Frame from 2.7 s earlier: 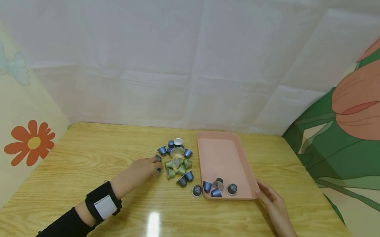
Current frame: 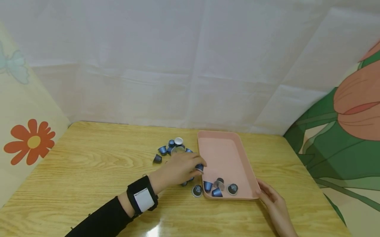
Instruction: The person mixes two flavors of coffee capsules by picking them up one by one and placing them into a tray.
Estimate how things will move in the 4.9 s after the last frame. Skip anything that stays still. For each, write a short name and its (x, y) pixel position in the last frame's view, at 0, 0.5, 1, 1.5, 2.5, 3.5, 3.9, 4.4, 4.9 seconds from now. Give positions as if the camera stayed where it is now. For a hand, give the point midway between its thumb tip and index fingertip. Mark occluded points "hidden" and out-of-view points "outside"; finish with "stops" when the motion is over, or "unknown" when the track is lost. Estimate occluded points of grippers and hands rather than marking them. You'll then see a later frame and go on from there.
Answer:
blue coffee capsule: (200, 169) (208, 172) (215, 177) (220, 182) hidden (216, 178) stops
left hand: (212, 171) (220, 174) (227, 179) (231, 183) (230, 185) (204, 170) (186, 163) (168, 160) (166, 161)

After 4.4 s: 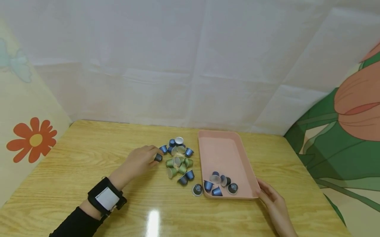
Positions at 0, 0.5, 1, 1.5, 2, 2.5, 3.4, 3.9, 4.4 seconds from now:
dark blue coffee capsule: (158, 158) (159, 159) (159, 160) (160, 161) (167, 160) (179, 164) (206, 167) (214, 174) (211, 173)
left hand: (168, 159) (166, 160) (167, 162) (170, 163) (177, 162) (190, 165) (216, 169) (224, 178) (225, 177)

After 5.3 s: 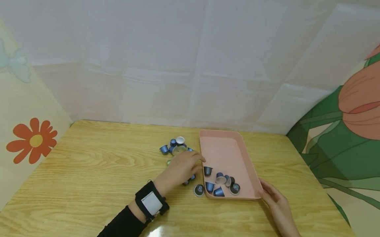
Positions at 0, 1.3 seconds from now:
left hand: (211, 165) (177, 148)

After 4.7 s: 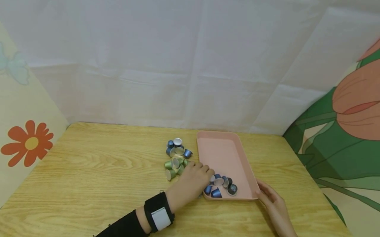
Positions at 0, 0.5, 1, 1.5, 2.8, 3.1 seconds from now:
green coffee capsule: (168, 165) (168, 165) hidden hidden hidden (186, 155)
left hand: (216, 177) (215, 170) (195, 159) (179, 166) (185, 157) (197, 154)

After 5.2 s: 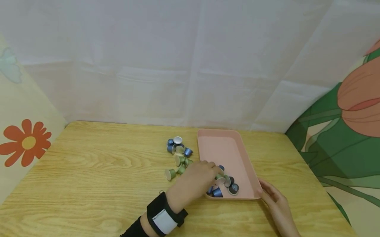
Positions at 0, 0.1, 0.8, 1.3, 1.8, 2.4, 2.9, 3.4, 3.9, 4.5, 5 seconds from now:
green coffee capsule: (170, 174) (170, 174) hidden hidden (173, 173) (176, 164) (184, 162) (193, 159) (205, 165) (216, 176) (225, 185)
left hand: (226, 179) (222, 177) (191, 169) (184, 175) (177, 177) (183, 165) (190, 155) (202, 159) (212, 163) (224, 175) (232, 188)

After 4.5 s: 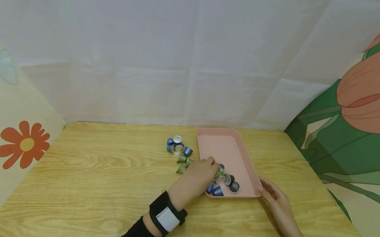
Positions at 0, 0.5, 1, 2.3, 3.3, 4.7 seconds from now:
green coffee capsule: (216, 175) (225, 184) (227, 188) stops
left hand: (225, 174) (233, 187) (233, 184) (194, 168) (186, 172) (187, 169)

